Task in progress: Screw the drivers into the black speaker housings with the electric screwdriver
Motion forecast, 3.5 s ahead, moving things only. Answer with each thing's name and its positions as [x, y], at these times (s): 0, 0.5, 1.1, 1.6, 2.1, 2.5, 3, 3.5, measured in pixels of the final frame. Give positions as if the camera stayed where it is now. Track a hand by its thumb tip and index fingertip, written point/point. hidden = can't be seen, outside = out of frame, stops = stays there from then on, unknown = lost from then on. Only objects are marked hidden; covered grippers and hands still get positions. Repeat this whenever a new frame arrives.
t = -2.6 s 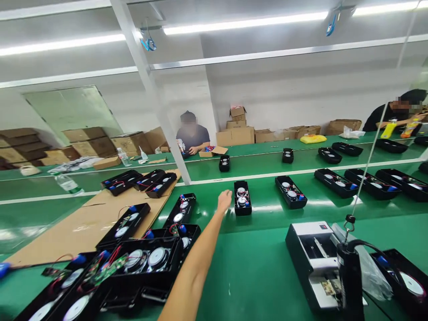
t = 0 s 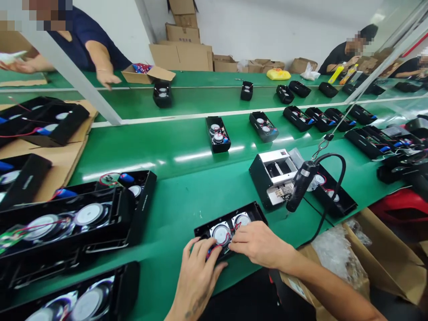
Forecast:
black electric screwdriver: [301, 185] [301, 185] [301, 185] [301, 185] [301, 185] [301, 185] [316, 191] [312, 175]
black speaker housing with two drivers: [231, 229] [231, 229] [232, 226] [234, 218] [235, 217] [232, 227] [227, 230] [228, 226]
left hand: [222, 255]/[222, 248] [224, 252]/[225, 249] [225, 249]/[224, 244] [228, 245]/[221, 242] [228, 241]/[218, 240] [225, 250]/[224, 248] [223, 245]/[224, 246] [227, 245]/[225, 244]
right hand: [235, 247]/[232, 250] [238, 253]/[233, 253] [237, 246]/[229, 244] [234, 237]/[221, 230] [228, 237]/[222, 229] [274, 209]/[283, 193] [295, 195]/[299, 190] [288, 181]/[293, 173]

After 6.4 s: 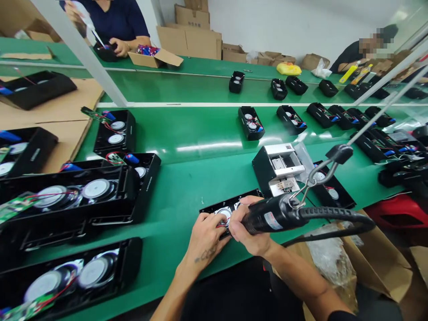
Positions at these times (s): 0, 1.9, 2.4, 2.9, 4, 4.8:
black electric screwdriver: [269, 216] hidden [301, 183] stops
black speaker housing with two drivers: [231, 212] [205, 127] [229, 119] stops
black speaker housing with two drivers: [74, 198] [74, 198] [64, 206] [208, 209] [225, 215] [229, 214]
left hand: [230, 229]/[228, 231] [205, 137]/[209, 136] [38, 220]/[62, 212] [203, 228]/[219, 217] [218, 240]/[215, 230] [217, 233]/[222, 228]

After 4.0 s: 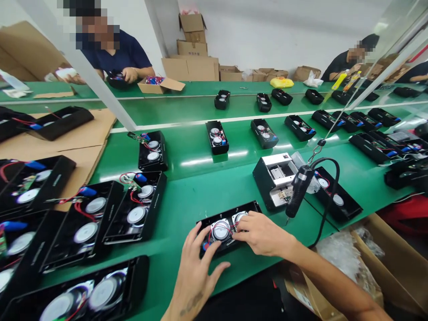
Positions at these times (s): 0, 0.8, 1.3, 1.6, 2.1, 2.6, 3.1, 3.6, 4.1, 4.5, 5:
black electric screwdriver: [299, 191] [299, 191] [299, 191] [299, 191] [299, 191] [299, 191] [299, 188] [345, 181] [311, 191] [350, 176] [329, 172]
black speaker housing with two drivers: [229, 228] [233, 227] [235, 216] [234, 215] [235, 214] [236, 217] [232, 228] [233, 223] stops
left hand: [223, 255]/[219, 244] [222, 247]/[226, 242] [225, 240]/[220, 237] [226, 235]/[217, 228] [226, 235]/[217, 231] [226, 238]/[219, 234] [222, 247]/[222, 247] [226, 239]/[225, 242] stops
right hand: [241, 237]/[234, 240] [237, 246]/[230, 245] [232, 235]/[224, 230] [231, 229]/[220, 225] [232, 230]/[221, 228] [227, 235]/[221, 229] [294, 195]/[304, 188] [313, 178]/[321, 175] [286, 196]/[292, 181] [317, 174]/[329, 169] [305, 171]/[315, 163]

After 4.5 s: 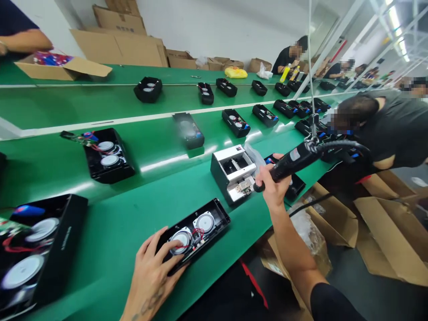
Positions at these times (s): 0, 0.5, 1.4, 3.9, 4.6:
black electric screwdriver: [288, 164] [273, 162] [261, 171] [257, 180] [201, 235]
black speaker housing with two drivers: [193, 234] [195, 233] [194, 234] [190, 236] [167, 245]
left hand: [183, 254]/[184, 257] [183, 254]/[183, 256] [183, 254]/[183, 256] [191, 252]/[188, 254] [190, 253]/[195, 246]
right hand: [261, 167]/[271, 159] [251, 165]/[260, 155] [241, 179]/[247, 166] [237, 188]/[242, 175] [165, 259]/[173, 239]

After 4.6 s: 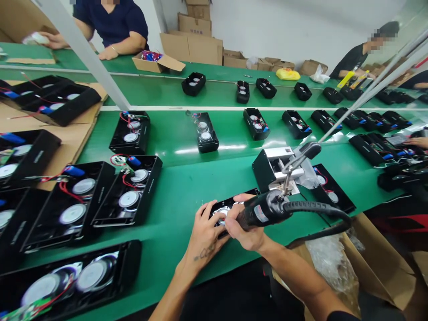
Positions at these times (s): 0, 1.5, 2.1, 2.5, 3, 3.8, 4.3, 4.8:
black electric screwdriver: [259, 212] [310, 201] [301, 185] stops
black speaker housing with two drivers: [231, 210] [230, 212] [189, 124] [204, 127] stops
black speaker housing with two drivers: [205, 131] [205, 131] [205, 131] [232, 145] [235, 237] [235, 223] [238, 219] [248, 209]
left hand: [228, 228]/[233, 224] [215, 224]/[209, 225] [200, 130]/[195, 128] [217, 165]/[222, 157] [220, 258]/[224, 243] [219, 245]/[217, 236] [214, 242]/[219, 239] [225, 220]/[222, 215]
right hand: [224, 221]/[232, 208] [283, 203]/[284, 192] unknown

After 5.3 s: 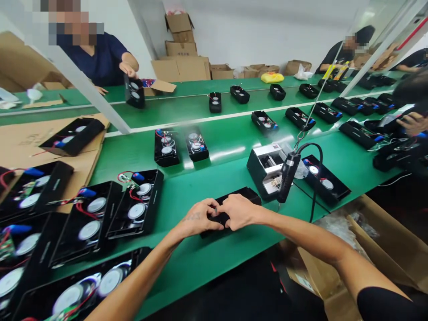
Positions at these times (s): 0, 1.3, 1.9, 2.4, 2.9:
black electric screwdriver: [288, 177] [307, 159] [290, 183] [271, 207] [251, 235]
black speaker housing with two drivers: [231, 210] [229, 218] [234, 216] [237, 212] [239, 213]
left hand: [223, 227]/[212, 226] [228, 228]/[225, 232] [234, 229]/[233, 230] [230, 228]/[237, 224] [227, 226]/[236, 222]
right hand: [227, 223]/[215, 215] [287, 158]/[293, 156] unknown

